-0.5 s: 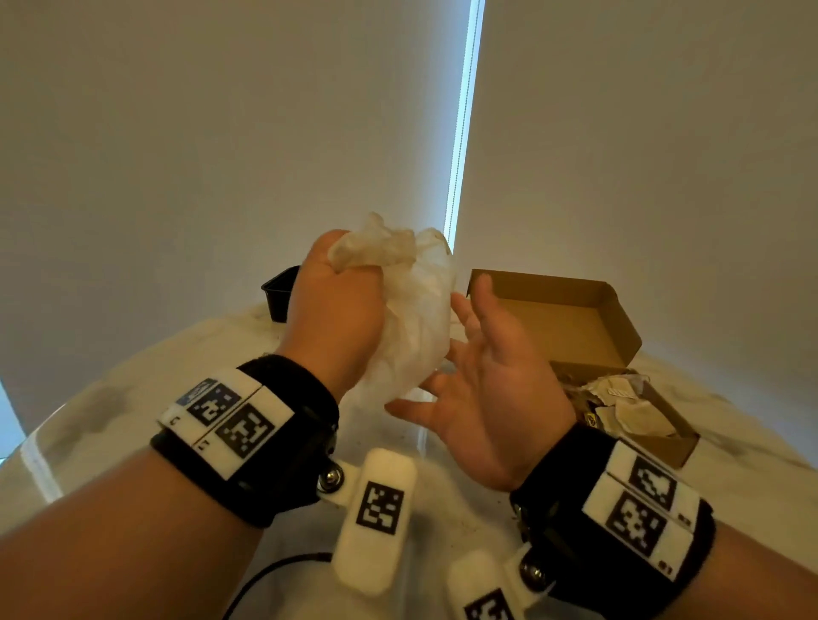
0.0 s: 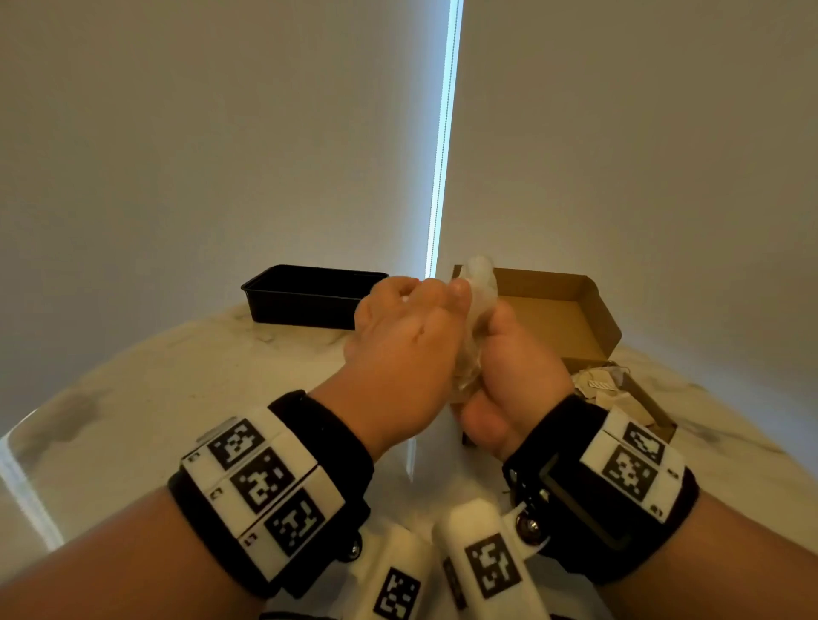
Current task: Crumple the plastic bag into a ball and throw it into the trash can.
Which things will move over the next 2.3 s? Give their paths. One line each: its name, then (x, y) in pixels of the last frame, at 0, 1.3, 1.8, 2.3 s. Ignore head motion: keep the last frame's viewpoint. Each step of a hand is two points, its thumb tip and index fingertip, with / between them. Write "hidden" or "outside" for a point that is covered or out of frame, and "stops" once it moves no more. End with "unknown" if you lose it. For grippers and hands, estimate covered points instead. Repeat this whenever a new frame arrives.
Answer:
translucent white plastic bag: (473, 326) hidden hidden outside
left hand: (459, 273)/(471, 305) (456, 279)/(507, 302) unknown
right hand: (460, 302)/(436, 306) (454, 262)/(425, 318) unknown

